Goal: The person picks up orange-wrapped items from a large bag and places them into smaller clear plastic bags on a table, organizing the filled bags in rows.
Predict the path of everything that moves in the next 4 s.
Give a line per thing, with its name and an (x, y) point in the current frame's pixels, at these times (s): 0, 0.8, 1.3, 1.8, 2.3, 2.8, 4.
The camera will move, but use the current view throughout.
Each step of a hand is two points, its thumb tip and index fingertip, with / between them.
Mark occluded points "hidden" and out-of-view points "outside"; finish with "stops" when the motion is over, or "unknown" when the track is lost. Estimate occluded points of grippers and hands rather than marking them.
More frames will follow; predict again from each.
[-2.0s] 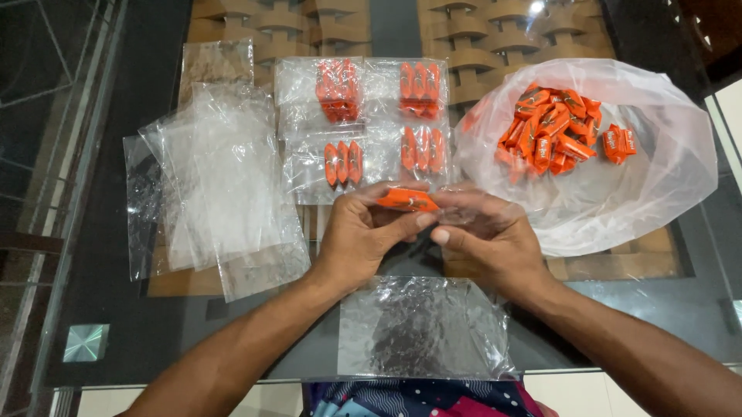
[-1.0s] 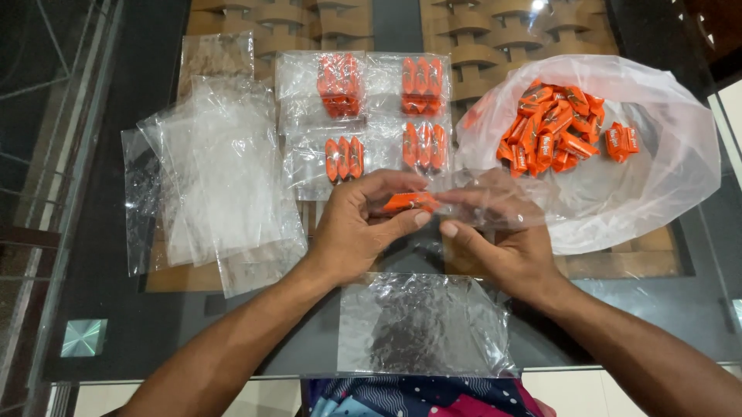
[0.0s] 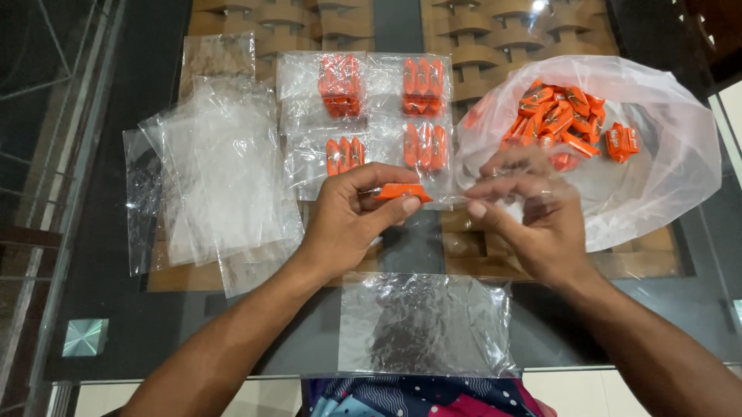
small clear plastic bag: (475, 185) (459, 155) (458, 155) (454, 172) (455, 176) (444, 183) (462, 194)
orange wrapped candy: (405, 192) (383, 178) (379, 175) (384, 185) (386, 184) (385, 188) (402, 206)
left hand: (420, 204)/(419, 177) (389, 174)/(397, 172) (388, 173)/(395, 172) (394, 180)/(396, 180) (398, 181)/(398, 181) (397, 186)/(393, 186) (411, 205)/(410, 197)
right hand: (467, 206)/(472, 186) (608, 134)/(614, 128) (604, 162)/(618, 131) (615, 160)/(610, 125) (610, 162)/(601, 129) (604, 162)/(600, 125) (594, 145)/(592, 123)

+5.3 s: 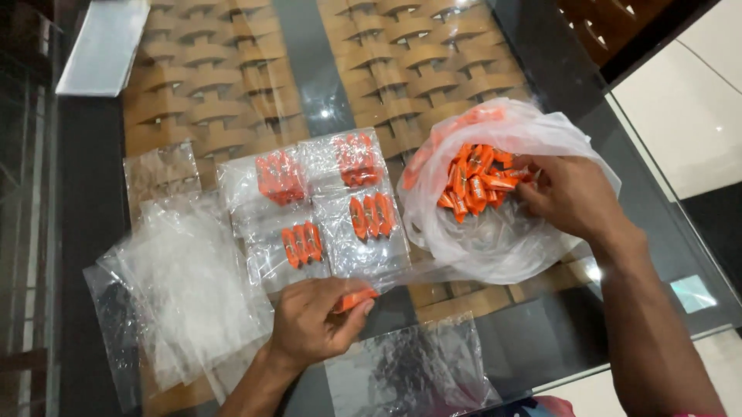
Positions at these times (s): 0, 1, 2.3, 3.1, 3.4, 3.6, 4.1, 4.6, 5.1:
small clear plastic bag: (412, 276) (403, 272) (403, 241) (396, 222) (394, 221) (394, 222) (396, 224) stops
orange wrapped candy: (356, 299) (349, 282) (333, 279) (320, 264) (320, 263) (322, 264) stops
orange wrapped candy: hidden (530, 186) (483, 221) (494, 203) (488, 203) (481, 208) (453, 215) (445, 227) (437, 236)
left hand: (369, 301)/(365, 290) (357, 284)/(360, 276) (337, 273)/(344, 270) (320, 259)/(320, 272) (320, 259)/(324, 265) (321, 257)/(325, 259) (330, 260)/(335, 254) stops
right hand: (526, 187)/(516, 172) (525, 194)/(519, 180) (475, 231)/(466, 213) (482, 210)/(488, 192) (475, 213)/(482, 196) (474, 215)/(477, 198) (471, 214)/(468, 200) (463, 218)/(457, 216) (463, 224)/(453, 220)

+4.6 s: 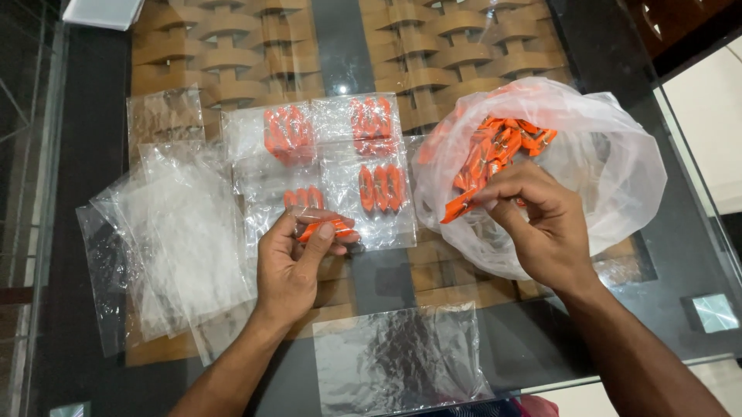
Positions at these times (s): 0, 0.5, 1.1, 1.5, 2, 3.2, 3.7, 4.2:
small clear plastic bag: (408, 199) (411, 201) (417, 210) (423, 225) (419, 225) (419, 256) (423, 253) (424, 249)
orange wrapped candy: (327, 231) (329, 232) (344, 240) (352, 251) (346, 248) (354, 268) (362, 262) (360, 259)
orange wrapped candy: (461, 205) (452, 214) (409, 223) (395, 233) (387, 233) (360, 257) (362, 251) (358, 249)
left hand: (330, 226)/(337, 220) (332, 227)/(338, 223) (350, 236)/(355, 223) (366, 249)/(366, 221) (364, 247)/(360, 214) (384, 264)/(384, 239) (383, 264)/(375, 232) (380, 260)/(369, 224)
right hand: (483, 197)/(476, 194) (482, 205)/(472, 199) (462, 266)/(436, 221) (442, 284)/(422, 229) (439, 291)/(416, 232) (425, 324)/(390, 251) (435, 321)/(399, 244) (435, 298)/(406, 241)

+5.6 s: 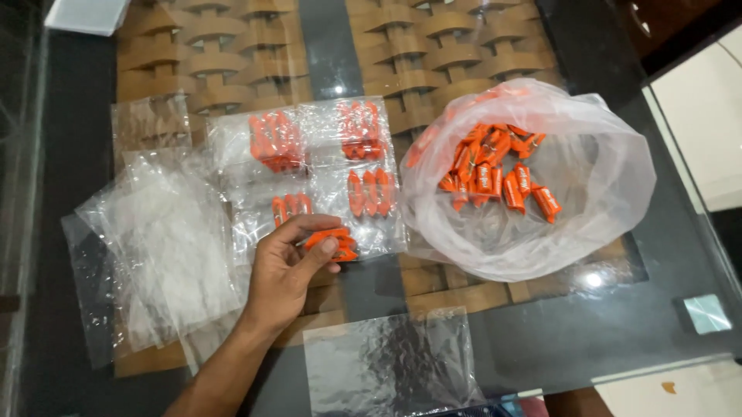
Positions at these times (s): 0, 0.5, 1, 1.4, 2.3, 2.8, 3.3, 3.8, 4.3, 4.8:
orange wrapped candy: (546, 204) (546, 204) (546, 204) (543, 205) (561, 175) (510, 173) (483, 183) (487, 190) (483, 180) (456, 194)
left hand: (335, 239)/(338, 219) (335, 238)/(338, 220) (325, 237)/(331, 223) (321, 231)/(328, 221) (326, 237)/(331, 221) (326, 235)/(324, 212) (324, 234)/(326, 212) (329, 237)/(329, 214) (326, 235)/(326, 218) (328, 234)/(329, 222)

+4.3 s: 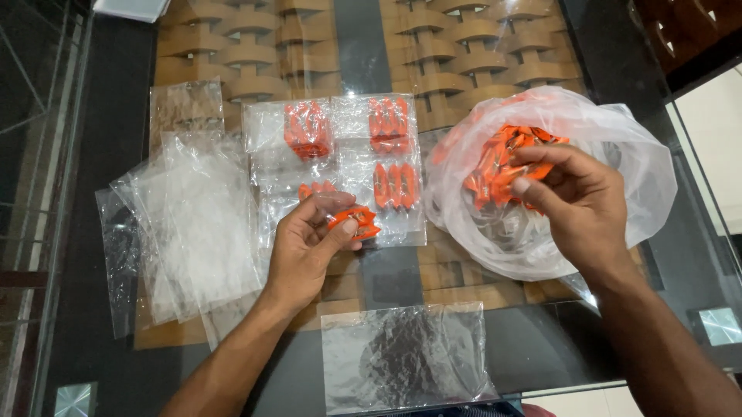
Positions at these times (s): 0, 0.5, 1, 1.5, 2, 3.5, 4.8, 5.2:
small clear plastic bag: (423, 195) (423, 198) (422, 198) (427, 212) (431, 214) (428, 210) (431, 233) (430, 237)
orange wrapped candy: (361, 233) (359, 235) (358, 234) (367, 243) (369, 247) (368, 243) (371, 258) (372, 258)
orange wrapped candy: (352, 217) (351, 219) (350, 217) (359, 227) (362, 231) (361, 227) (366, 245) (367, 248)
orange wrapped candy: (512, 176) (487, 187) (473, 197) (435, 217) (435, 225) (458, 211) (418, 232) (406, 237)
left hand: (353, 223)/(353, 207) (354, 222)/(355, 211) (354, 221)/(354, 201) (361, 228)/(363, 209) (365, 230)/(367, 212) (361, 229)/(362, 210) (390, 246)/(389, 217) (395, 253)/(393, 223)
right hand: (516, 184)/(518, 158) (503, 197)/(503, 176) (492, 201)/(490, 188) (485, 237)/(461, 210) (449, 254)/(444, 213) (468, 220)/(458, 202) (461, 281)/(430, 234) (445, 293)/(419, 240)

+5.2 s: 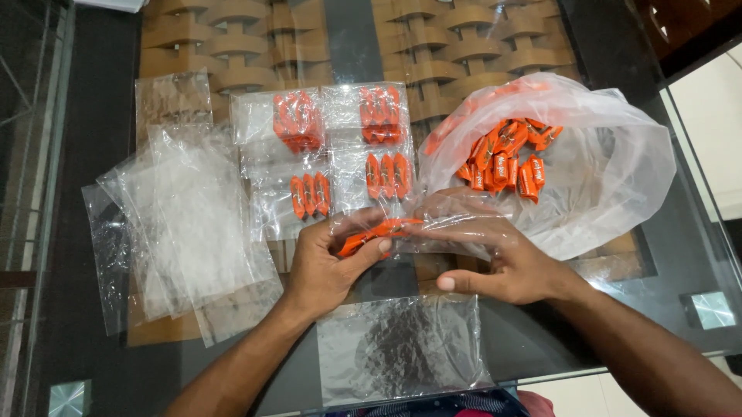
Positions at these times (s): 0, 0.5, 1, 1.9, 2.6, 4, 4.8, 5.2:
orange wrapped candy: (365, 249) (378, 260) (363, 245) (365, 249) (370, 252) (389, 248) (414, 237) (408, 233)
orange wrapped candy: (359, 239) (372, 249) (354, 233) (357, 237) (364, 242) (390, 241) (423, 235) (423, 232)
orange wrapped candy: (398, 226) (402, 225) (391, 217) (375, 224) (366, 230) (395, 234) (432, 233) (436, 231)
left hand: (388, 243)/(386, 213) (400, 253)/(391, 210) (381, 232)/(375, 208) (391, 239)/(382, 205) (390, 242)/(383, 207) (382, 251)/(378, 229) (388, 245)/(385, 234) (378, 234)/(381, 228)
right hand: (438, 282)/(411, 229) (423, 291)/(398, 230) (420, 284)/(398, 218) (418, 289)/(406, 221) (422, 269)/(410, 223) (427, 266)/(424, 221) (442, 241)/(434, 231) (437, 239)/(441, 230)

